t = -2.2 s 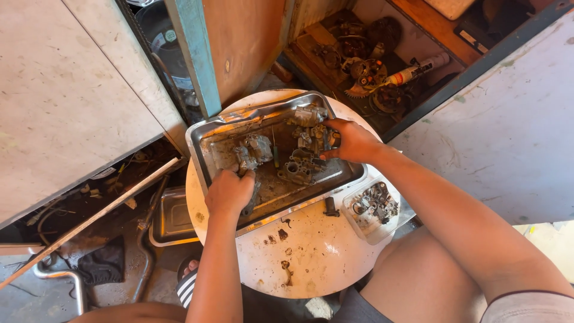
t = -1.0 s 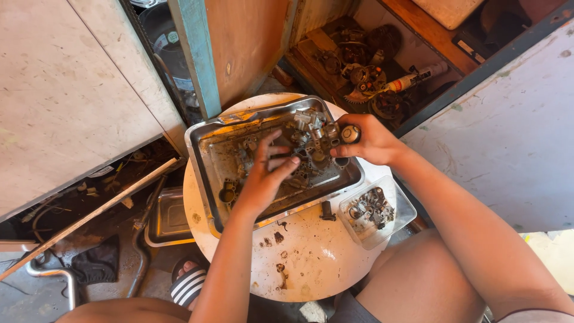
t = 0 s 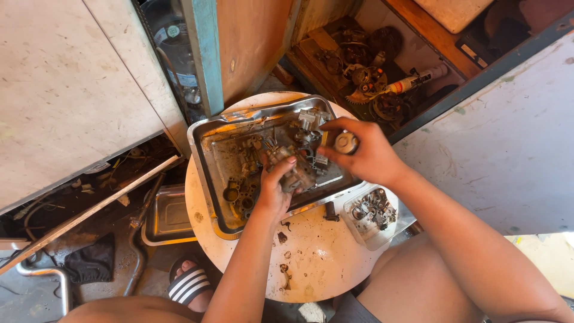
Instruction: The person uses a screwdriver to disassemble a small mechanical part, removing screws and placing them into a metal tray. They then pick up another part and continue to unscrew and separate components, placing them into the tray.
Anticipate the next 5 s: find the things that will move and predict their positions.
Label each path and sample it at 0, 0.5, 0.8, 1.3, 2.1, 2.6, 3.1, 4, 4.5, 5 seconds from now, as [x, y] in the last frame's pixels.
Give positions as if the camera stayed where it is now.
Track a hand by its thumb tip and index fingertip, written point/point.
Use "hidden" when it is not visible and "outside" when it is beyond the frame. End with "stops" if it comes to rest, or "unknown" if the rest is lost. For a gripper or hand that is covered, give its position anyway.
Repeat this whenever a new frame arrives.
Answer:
screwdriver with black and cream handle: [345, 144] [349, 139] [339, 154] [350, 129] [330, 156] [316, 165] [320, 171] [324, 156] [313, 166] [324, 155]
grey metal carburetor body with oval flange: [291, 172] [287, 174] [278, 175] [298, 177] [306, 181] [307, 185] [304, 188] [306, 182] [304, 185] [302, 180]
left hand: [293, 161]/[285, 156] [268, 161]/[286, 147] [254, 162]/[288, 150] [283, 170]/[299, 150] [320, 193]/[300, 157] [321, 192]/[302, 158] [322, 191]/[305, 160] [322, 191]/[300, 161] [323, 193]/[295, 161] [321, 191]/[288, 159]
right hand: [322, 154]/[319, 129] [348, 151]/[344, 136] [339, 162]/[332, 149] [341, 140]/[339, 129] [315, 169]/[310, 163] [305, 172]/[302, 167] [310, 181]/[306, 179] [308, 165]/[308, 160] [300, 171]/[298, 167] [308, 163]/[304, 155]

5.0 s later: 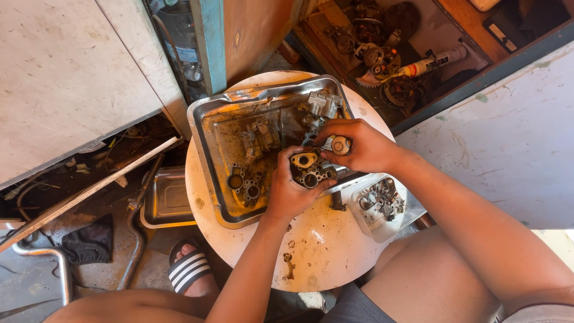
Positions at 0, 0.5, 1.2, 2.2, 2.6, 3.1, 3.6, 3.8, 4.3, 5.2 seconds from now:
screwdriver with black and cream handle: [338, 145] [333, 147] [329, 156] [325, 129] [324, 131] [346, 141] [338, 141] [343, 140] [344, 144] [385, 118]
grey metal carburetor body with oval flange: [310, 170] [301, 164] [304, 168] [295, 168] [296, 166] [299, 166] [302, 166] [308, 165] [318, 174] [318, 179]
left hand: [332, 183]/[298, 148] [326, 175]/[289, 142] [329, 179]/[293, 135] [281, 160]/[299, 144] [283, 155]/[298, 139] [295, 164]/[297, 138] [304, 169]/[304, 141] [317, 178]/[302, 141] [336, 185]/[319, 166] [331, 183]/[318, 164]
right hand: [320, 154]/[316, 145] [309, 153]/[308, 149] [306, 160]/[306, 157] [319, 135]/[325, 129] [316, 139]/[324, 132] [324, 150]/[318, 140] [315, 150]/[317, 145] [324, 145]/[324, 141] [321, 153]/[325, 147] [387, 102]/[393, 101]

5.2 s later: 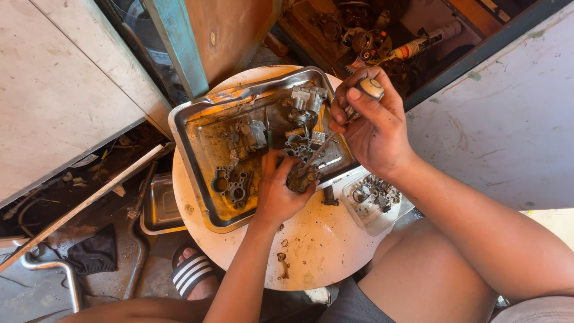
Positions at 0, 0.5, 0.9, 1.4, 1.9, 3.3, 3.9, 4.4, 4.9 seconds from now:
screwdriver with black and cream handle: [351, 112] [346, 111] [340, 109] [330, 107] [334, 112] [335, 115] [334, 114] [333, 120] [328, 122]
left hand: [315, 181]/[300, 162] [314, 179]/[299, 161] [314, 178]/[299, 160] [314, 179]/[299, 160] [314, 180]/[299, 161] [306, 169]/[298, 163] [310, 172]/[300, 159] [308, 170]/[298, 160] [302, 166]/[294, 159]
right hand: [350, 95]/[358, 93] [345, 83]/[360, 84] [343, 83]/[346, 79] [336, 99]/[343, 68] [332, 99]/[360, 76] [330, 99]/[362, 83] [333, 103]/[361, 82] [331, 114]/[370, 94] [336, 129]/[354, 95]

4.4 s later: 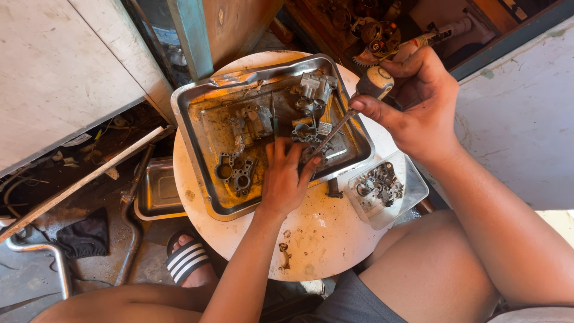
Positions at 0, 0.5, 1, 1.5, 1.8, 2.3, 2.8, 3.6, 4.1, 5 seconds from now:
screwdriver with black and cream handle: [356, 107] [350, 109] [394, 74] [343, 123] [337, 126] [337, 131] [336, 132] [313, 152] [313, 136] [309, 133]
grey metal carburetor body with oval flange: [309, 161] [306, 162] [306, 163] [290, 161] [272, 163] [262, 164] [264, 174] [269, 147] [268, 143] [269, 143]
left hand: [319, 159]/[307, 149] [313, 155]/[302, 147] [299, 148]/[302, 148] [272, 145]/[288, 133] [252, 146]/[276, 138] [237, 148]/[275, 145] [238, 153]/[283, 155] [245, 137]/[278, 134] [241, 130]/[273, 130] [239, 133]/[272, 128]
right hand: [355, 100]/[398, 81] [358, 117]/[381, 81] [415, 51]/[439, 29] [324, 134]/[320, 115] [323, 137]/[317, 118] [322, 145]/[316, 126] [321, 146]/[315, 127] [292, 166]/[297, 160] [293, 149]/[298, 146] [294, 144]/[297, 144]

